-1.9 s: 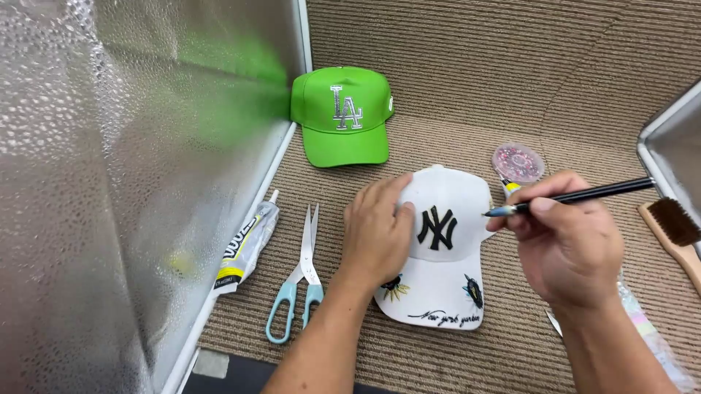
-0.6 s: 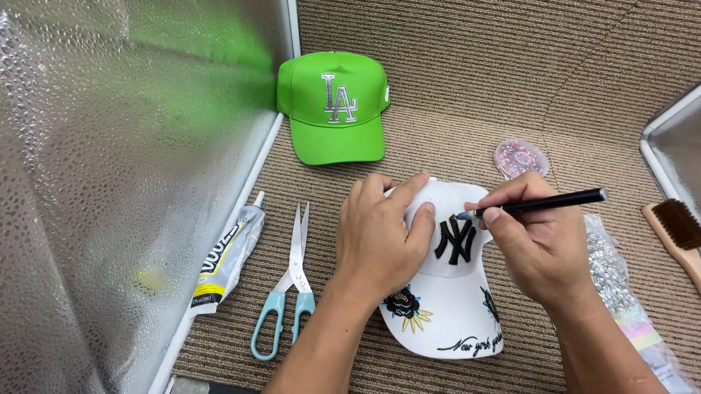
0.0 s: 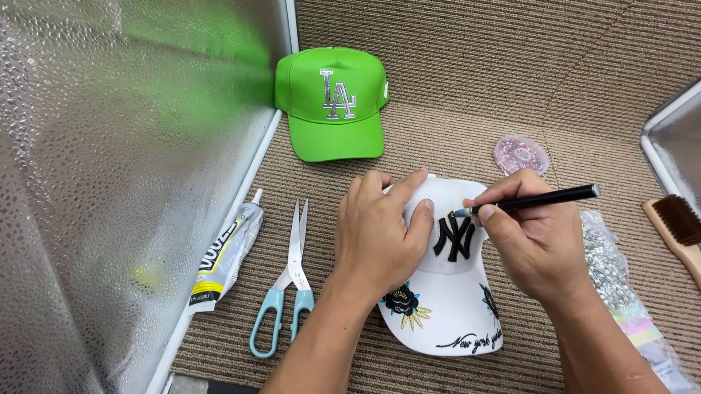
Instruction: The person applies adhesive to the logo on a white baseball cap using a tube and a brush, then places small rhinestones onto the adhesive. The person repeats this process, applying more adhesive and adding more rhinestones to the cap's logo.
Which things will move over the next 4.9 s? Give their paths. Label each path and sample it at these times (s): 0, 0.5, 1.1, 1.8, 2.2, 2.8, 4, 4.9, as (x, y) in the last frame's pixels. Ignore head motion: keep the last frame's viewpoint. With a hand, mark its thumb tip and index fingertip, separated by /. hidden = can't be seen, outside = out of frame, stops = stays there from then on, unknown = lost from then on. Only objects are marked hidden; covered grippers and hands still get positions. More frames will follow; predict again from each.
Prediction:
black rhinestone picker pen with blue tip: (526, 201) (523, 202) (521, 204) (507, 208) (510, 206) stops
right hand: (481, 203)/(477, 202) (480, 205)/(476, 202) (479, 207)/(473, 204) (468, 211)/(464, 207) (471, 208)/(466, 206) (476, 207)/(471, 204) (470, 210)/(466, 207) (471, 210)/(466, 208)

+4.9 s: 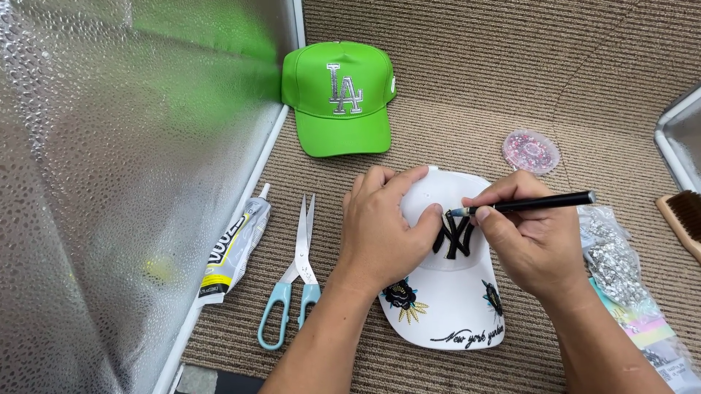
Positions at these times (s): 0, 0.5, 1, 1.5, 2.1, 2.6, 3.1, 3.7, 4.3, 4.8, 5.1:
white NY baseball cap: (445, 257) (444, 257) (445, 257) (446, 256) (447, 255) (449, 258) (443, 256) (446, 261) (433, 302) (431, 297) (430, 298)
black rhinestone picker pen with blue tip: (521, 205) (522, 204) (522, 204) (537, 185) (683, 164) outside (539, 309) (539, 309) hidden hidden hidden
silver and yellow glue tube: (544, 203) (544, 203) (544, 203) (544, 203) (544, 203) (544, 203) (557, 216) outside (637, 215) (628, 197) (626, 197)
left hand: (436, 208)/(425, 167) (436, 207)/(426, 167) (437, 207)/(425, 166) (437, 209)/(423, 171) (425, 195)/(423, 171) (421, 203)/(420, 165) (399, 180)/(394, 166) (414, 197)/(411, 188) (428, 211)/(414, 223) (424, 205)/(408, 218) (426, 204)/(408, 211)
right hand: (478, 205)/(473, 203) (479, 204)/(474, 202) (478, 206)/(472, 202) (509, 189)/(502, 186) (644, 171)/(624, 162) outside (565, 219)/(588, 201) (653, 142)/(628, 142) outside/(591, 208) outside/(538, 214) outside/(543, 219)

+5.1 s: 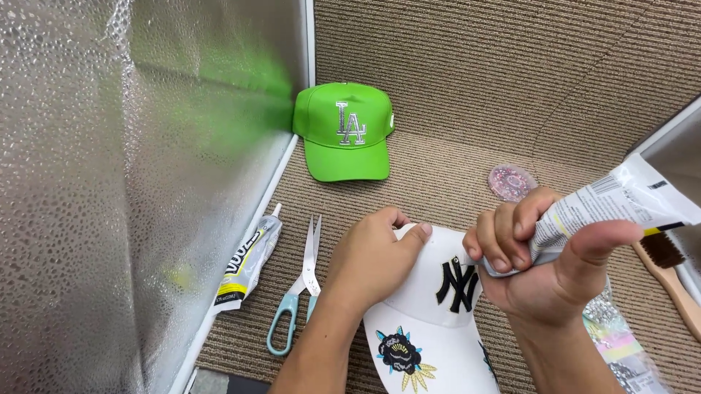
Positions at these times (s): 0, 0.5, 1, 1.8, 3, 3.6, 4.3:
white NY baseball cap: (432, 310) (430, 311) (431, 310) (431, 311) (430, 312) (430, 312) (441, 291)
silver and yellow glue tube: (580, 219) (571, 223) (568, 223) (561, 224) (556, 223) (566, 222) (562, 233)
left hand: (428, 226)/(411, 232) (428, 227)/(409, 234) (428, 228)/(410, 234) (430, 228)/(412, 234) (430, 229)/(412, 236) (432, 229)/(414, 236) (481, 266)/(523, 208)
right hand: (634, 237)/(526, 238) (594, 241)/(515, 248) (576, 233)/(512, 249) (557, 232)/(508, 253) (545, 228)/(508, 253) (553, 226)/(515, 251) (599, 227)/(556, 222)

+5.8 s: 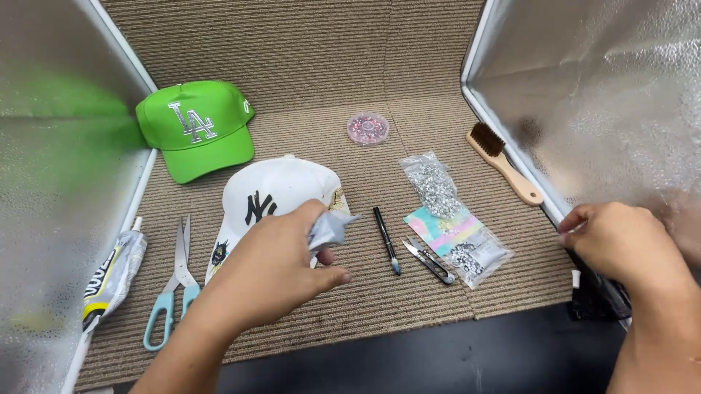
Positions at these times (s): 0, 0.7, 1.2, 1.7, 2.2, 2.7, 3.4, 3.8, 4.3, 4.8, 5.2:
silver and yellow glue tube: (325, 231) (362, 250) (397, 251) (397, 250) (408, 260) (407, 260) (406, 262) (406, 261) stops
small white glue cap with pin: (576, 279) (514, 250) (457, 223) (465, 216) (473, 209) (470, 220) (464, 237) (460, 234) (456, 235) (455, 234) (427, 244)
left hand: (344, 278)/(328, 248) (389, 263)/(376, 256) (431, 271)/(396, 241) (434, 265)/(403, 243) (444, 280)/(404, 246) (432, 273)/(420, 253) (433, 277)/(409, 271) (434, 280)/(407, 266) (434, 280)/(403, 267) (434, 280)/(405, 266) (429, 275)/(409, 255)
right hand: (565, 241)/(562, 242) (533, 260)/(545, 246) (464, 229)/(457, 217) (449, 228)/(429, 218) (471, 229)/(460, 226) (485, 238)/(514, 246) (474, 234)/(448, 240) (465, 230)/(444, 237) (461, 229)/(441, 236) (460, 229)/(443, 236) (426, 244)/(414, 243)

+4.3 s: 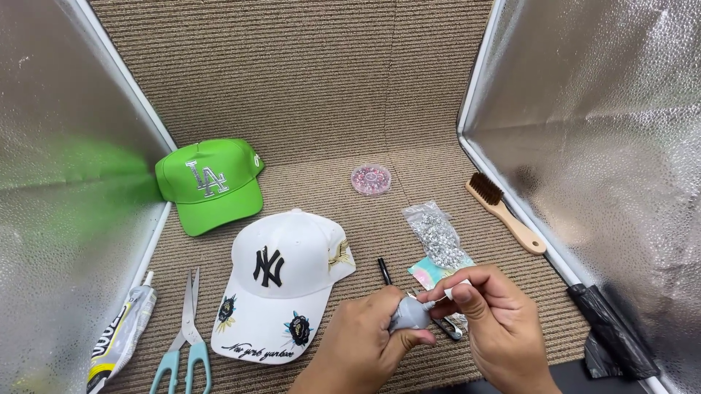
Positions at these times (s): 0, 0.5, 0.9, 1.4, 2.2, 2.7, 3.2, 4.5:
small white glue cap with pin: (455, 291) (453, 290) (428, 299) (433, 298) (438, 292) (445, 290) (453, 286) (460, 267)
left hand: (436, 336)/(405, 322) (436, 336)/(408, 321) (431, 331)/(411, 309) (432, 330)/(406, 316) (431, 325)/(406, 322) (432, 326)/(414, 319) (433, 332)/(418, 328) (424, 317)/(423, 301)
right hand: (459, 286)/(441, 291) (458, 286)/(442, 291) (427, 300)/(415, 297) (434, 294)/(417, 296) (446, 283)/(429, 292) (454, 281)/(440, 286) (464, 276)/(449, 286) (474, 258)/(459, 265)

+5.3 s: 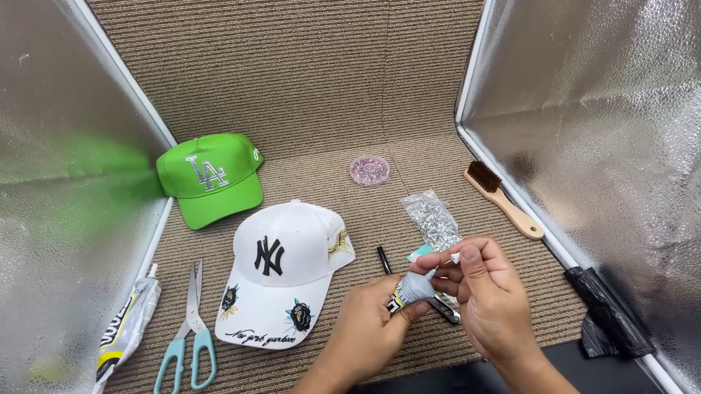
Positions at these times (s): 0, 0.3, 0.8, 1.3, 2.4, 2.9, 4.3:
silver and yellow glue tube: (410, 292) (410, 297) (410, 303) (408, 305) (409, 297) (411, 300) (426, 318)
small white glue cap with pin: (456, 257) (459, 261) (448, 271) (448, 272) (452, 269) (448, 270) (520, 279)
left hand: (428, 304)/(426, 291) (441, 313)/(429, 286) (435, 314)/(413, 302) (436, 316)/(420, 310) (419, 303)/(405, 310) (425, 306)/(407, 312) (409, 310)/(424, 303)
right hand: (470, 246)/(455, 255) (474, 252)/(456, 260) (459, 259)/(444, 273) (459, 258)/(441, 272) (463, 257)/(447, 270) (458, 257)/(445, 270) (509, 237)/(509, 237)

